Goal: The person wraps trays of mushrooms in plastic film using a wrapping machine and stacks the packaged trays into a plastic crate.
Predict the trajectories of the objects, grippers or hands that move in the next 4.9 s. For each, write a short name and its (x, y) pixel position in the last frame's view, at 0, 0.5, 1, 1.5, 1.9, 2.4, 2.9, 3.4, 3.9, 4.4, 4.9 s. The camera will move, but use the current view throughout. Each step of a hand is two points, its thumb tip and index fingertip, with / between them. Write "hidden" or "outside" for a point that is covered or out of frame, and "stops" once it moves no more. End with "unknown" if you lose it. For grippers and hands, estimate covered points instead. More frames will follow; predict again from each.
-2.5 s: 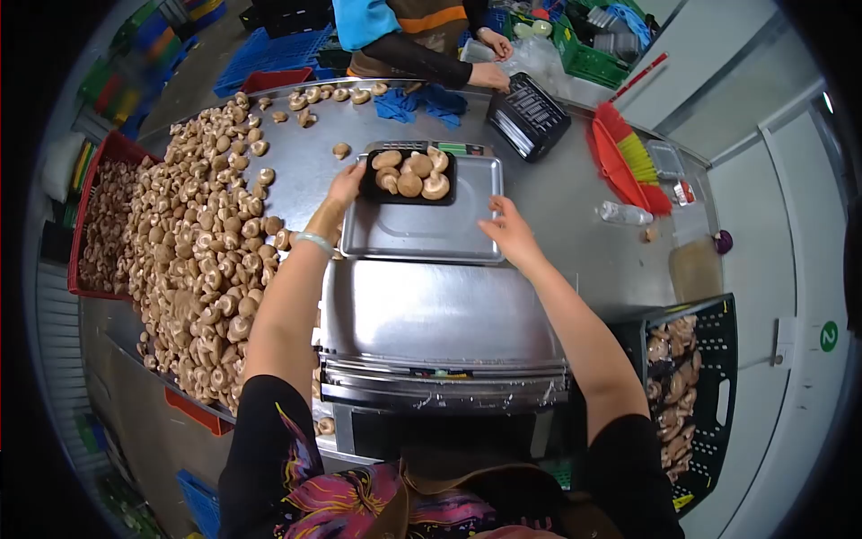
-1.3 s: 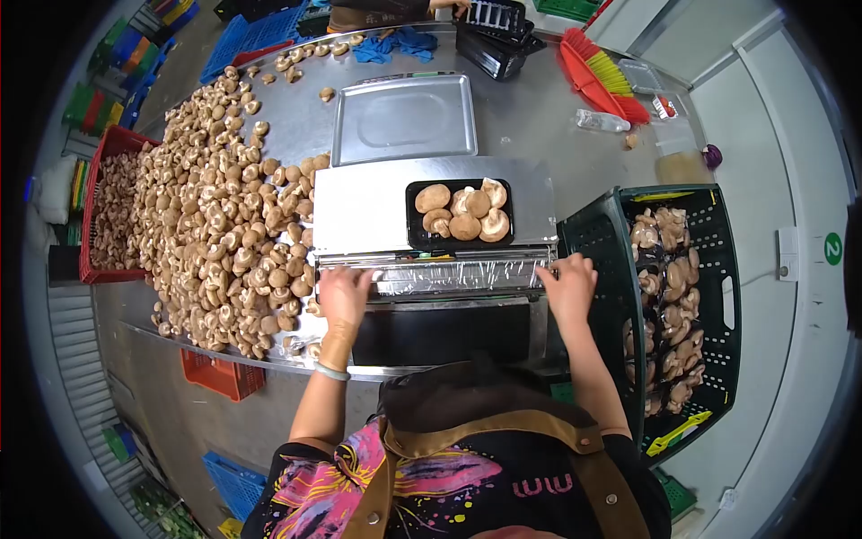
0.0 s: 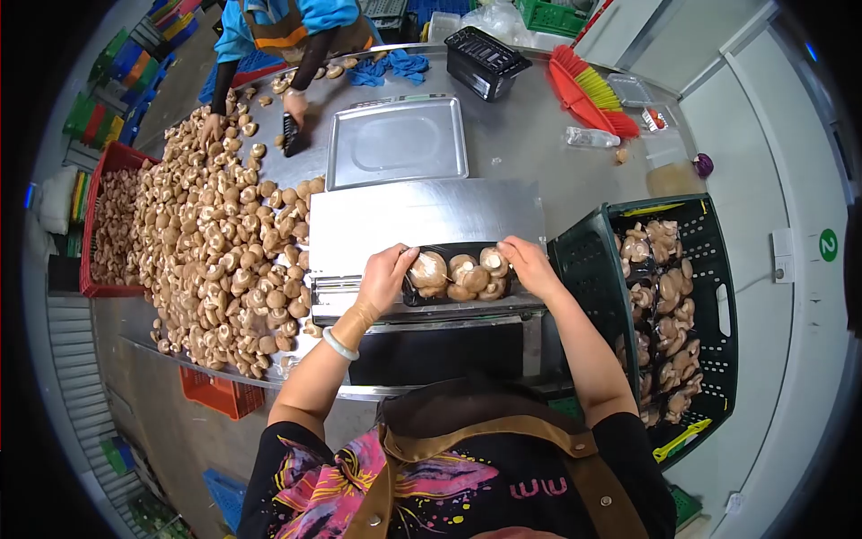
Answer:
black tray of mushrooms: (457, 275) (460, 365) (471, 366) (503, 379) (517, 491) (644, 401) (633, 305) (645, 278) hidden hidden hidden
left hand: (413, 251)/(409, 260) (421, 338)/(412, 349) (407, 348)/(397, 347) (483, 351)/(499, 336) (535, 470)/(558, 453) (606, 369)/(620, 356) (627, 270)/(652, 258) (646, 267)/(661, 246) (316, 154)/(319, 151) (332, 135)/(328, 129) (369, 125)/(347, 123)
right hand: (502, 245)/(501, 246) (505, 333)/(506, 338) (532, 357)/(538, 352) (536, 381)/(542, 372) (518, 463)/(501, 455) (662, 406)/(673, 378) (645, 315)/(643, 313) (619, 295)/(640, 268) (545, 166)/(548, 142) (406, 104)/(418, 102) (406, 112)/(416, 106)

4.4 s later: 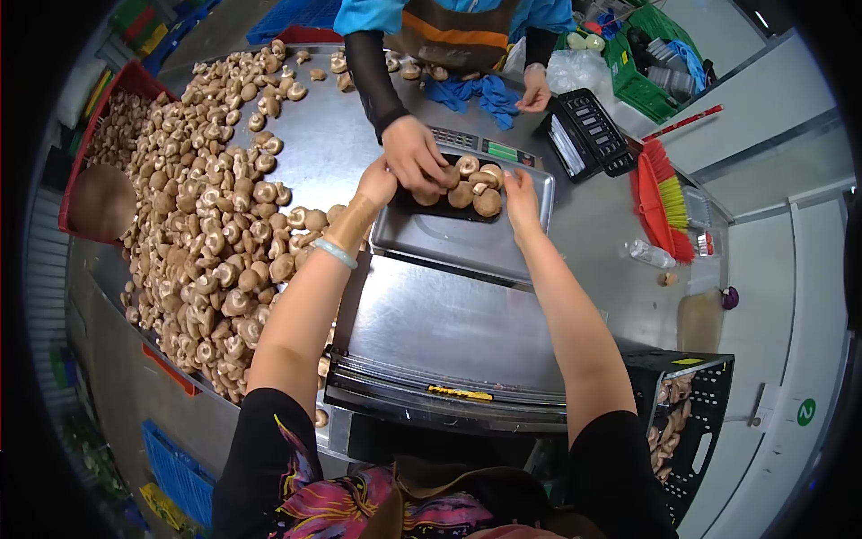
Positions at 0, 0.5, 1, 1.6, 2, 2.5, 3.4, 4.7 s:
black tray of mushrooms: (455, 187) (462, 190) (509, 350) (513, 359) (506, 357) (511, 363) (507, 375) (474, 472)
left hand: (398, 170)/(393, 156) (454, 182)/(421, 160) (490, 366)/(468, 320) (498, 360)/(479, 315) (498, 368)/(475, 318) (414, 412)/(394, 408) (480, 335)/(479, 328) (415, 450)/(406, 449)
right hand: (507, 172)/(516, 170) (502, 182)/(511, 173) (548, 361)/(562, 332) (574, 357)/(574, 331) (547, 356)/(567, 329) (558, 427)/(568, 427) (545, 362)/(552, 345) (530, 468)/(535, 464)

